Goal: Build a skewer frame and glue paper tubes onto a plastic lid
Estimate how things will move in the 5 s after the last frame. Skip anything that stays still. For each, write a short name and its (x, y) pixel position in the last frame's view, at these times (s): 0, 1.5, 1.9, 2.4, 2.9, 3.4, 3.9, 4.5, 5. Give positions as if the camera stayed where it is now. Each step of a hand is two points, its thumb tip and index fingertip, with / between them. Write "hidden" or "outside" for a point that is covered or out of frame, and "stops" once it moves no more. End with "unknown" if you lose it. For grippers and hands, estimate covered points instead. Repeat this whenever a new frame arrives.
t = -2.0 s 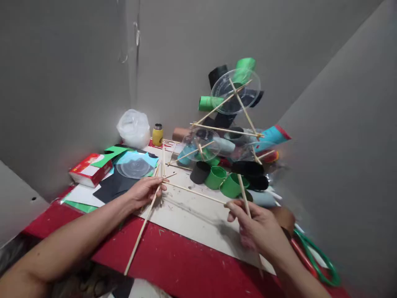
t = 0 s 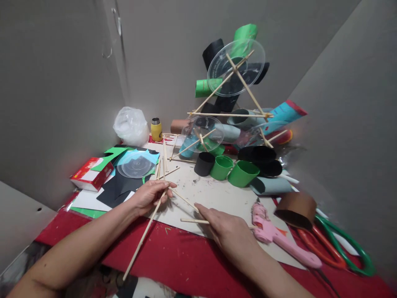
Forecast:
joined pair of wooden skewers: (164, 193) (168, 192) (169, 188) (169, 189) (168, 187) (170, 185) (162, 182) (156, 183) (155, 183)
single wooden skewer: (208, 222) (221, 228) (222, 227) (221, 224) (219, 223) (213, 221) (223, 217) (239, 220) (240, 218)
spare wooden skewer: (164, 164) (157, 161) (156, 170) (161, 160) stops
left hand: (171, 183)/(176, 186) (158, 171)/(155, 167) (163, 164)/(159, 170) (174, 189)/(171, 191) (174, 182)/(169, 192) (174, 183)/(171, 189) (163, 177)/(164, 182) (157, 176)/(162, 181) (159, 178)/(161, 184)
right hand: (206, 219)/(194, 207) (211, 222)/(197, 215) (213, 221)/(198, 215) (211, 218)/(198, 212) (213, 221)/(200, 214) (210, 220)/(207, 216) (218, 214)/(207, 208) (226, 209)/(214, 206) (225, 209)/(214, 207)

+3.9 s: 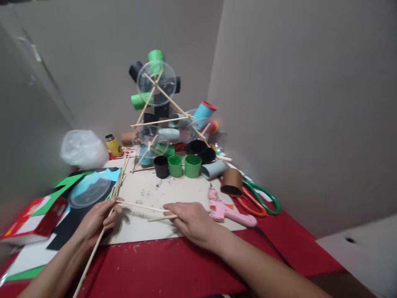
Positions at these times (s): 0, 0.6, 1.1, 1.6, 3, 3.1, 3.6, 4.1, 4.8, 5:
joined pair of wooden skewers: (117, 204) (108, 208) (107, 209) (104, 204) (120, 205) (125, 206) (115, 210) (115, 209) (118, 208) (120, 208)
single wooden skewer: (177, 216) (187, 214) (189, 212) (221, 190) (189, 214) (194, 215) (191, 221) (192, 219) (189, 228) (188, 231)
left hand: (119, 198)/(123, 202) (112, 199)/(119, 202) (115, 200)/(118, 205) (107, 197)/(109, 200) (123, 204)/(128, 203) (125, 204)/(130, 205) (120, 206)/(125, 209) (117, 204)/(121, 209) (121, 203)/(119, 213) (119, 204)/(118, 201)
right hand: (171, 215)/(164, 213) (173, 209)/(166, 209) (173, 209)/(167, 210) (198, 179)/(187, 181) (176, 184)/(169, 180) (177, 184)/(171, 179) (171, 190)/(167, 186) (175, 187)/(173, 189) (170, 197)/(167, 190) (171, 198)/(168, 192)

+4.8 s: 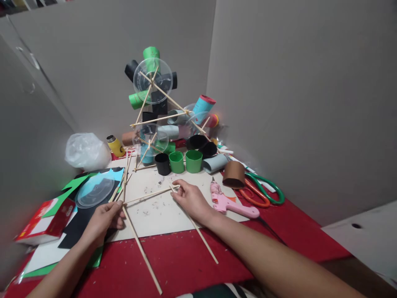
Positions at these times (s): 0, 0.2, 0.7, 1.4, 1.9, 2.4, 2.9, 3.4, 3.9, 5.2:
single wooden skewer: (194, 223) (193, 226) (186, 218) stops
pink glue gun: (229, 204) (229, 204) (229, 204) (224, 203) (236, 207) (243, 206) stops
pale blue-grey paper tube: (215, 164) (215, 164) (215, 164) (215, 164) (215, 164) (215, 164) (213, 161) (222, 154) (227, 154) (223, 160)
left hand: (126, 202)/(125, 211) (124, 202)/(123, 200) (138, 203)/(140, 206) (168, 198)/(173, 189) (164, 195)/(173, 191) (156, 197)/(168, 193) (161, 199)/(169, 192) stops
right hand: (174, 194)/(170, 187) (174, 194)/(171, 189) (187, 189)/(184, 193) (238, 210)/(227, 204) (252, 207)/(244, 203) (228, 150)/(224, 151) (223, 156)/(218, 155) (234, 146)/(226, 141) (239, 143)/(230, 141) unknown

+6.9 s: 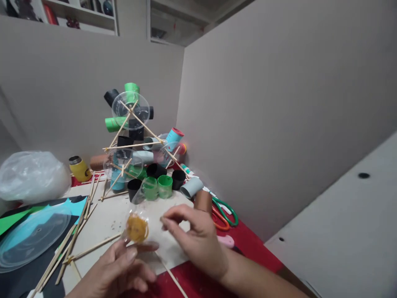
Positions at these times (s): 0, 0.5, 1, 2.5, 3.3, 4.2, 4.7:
clear bag of rubber bands: (138, 225) (143, 238) (146, 234) (141, 241) (142, 246) (146, 254) (146, 238)
left hand: (137, 247)/(147, 235) (140, 241)/(143, 241) (142, 239)/(143, 238) (137, 239)/(136, 248) (134, 240)/(137, 248) (139, 241)/(148, 248) (135, 233)/(145, 234)
right hand: (166, 220)/(164, 224) (184, 227)/(181, 215) (172, 227)/(168, 220) (169, 232)/(170, 234) (160, 242)/(156, 240) (155, 253)/(149, 246) (162, 231)/(154, 231)

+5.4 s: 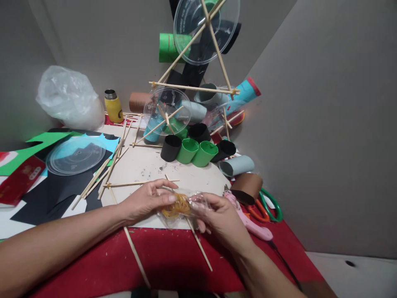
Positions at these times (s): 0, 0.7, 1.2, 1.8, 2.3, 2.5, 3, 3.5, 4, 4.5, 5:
clear bag of rubber bands: (179, 207) (179, 210) (172, 208) (172, 206) (172, 206) (171, 204) (248, 167) (243, 132) hidden hidden hidden
small bunch of yellow rubber bands: hidden (189, 206) (215, 187) (202, 189) stops
left hand: (177, 199)/(177, 193) (179, 202)/(176, 200) (176, 199)/(172, 197) (174, 197)/(172, 195) (174, 198)/(172, 196) (174, 195)/(173, 194) (170, 193)/(173, 194) (173, 199)/(174, 199) (174, 195)/(173, 196) (160, 180)/(159, 182) (152, 184)/(152, 190)
right hand: (190, 202)/(186, 203) (199, 203)/(195, 199) (221, 184)/(218, 179) (225, 186)/(221, 184) (227, 200)/(223, 194) (198, 216)/(192, 202) (278, 165)/(268, 160) (252, 119)/(256, 115) (226, 191)/(222, 194) (203, 197)/(206, 194) (216, 195)/(216, 201)

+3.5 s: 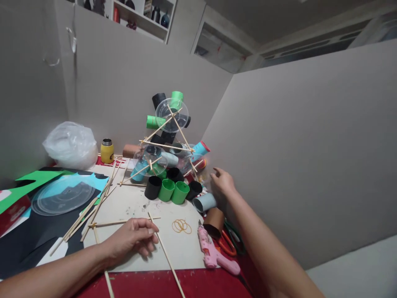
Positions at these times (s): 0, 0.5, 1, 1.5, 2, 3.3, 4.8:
joined pair of wooden skewers: (94, 225) (94, 225) (94, 225) (97, 226) (101, 252) (92, 248) (94, 253)
single wooden skewer: (167, 258) (167, 258) (167, 258) (167, 258) (169, 261) (182, 258) (170, 264)
left hand: (157, 231)/(157, 234) (158, 226)/(157, 229) (148, 214)/(147, 216) (139, 221)/(138, 228) (139, 219)/(137, 225) (159, 207)/(158, 207) (158, 205)/(157, 212)
right hand: (211, 168)/(213, 165) (197, 224)/(196, 227) (183, 234)/(186, 231) (192, 231)/(192, 237) (161, 233)/(164, 240) (164, 224)/(158, 214) (174, 216)/(169, 208)

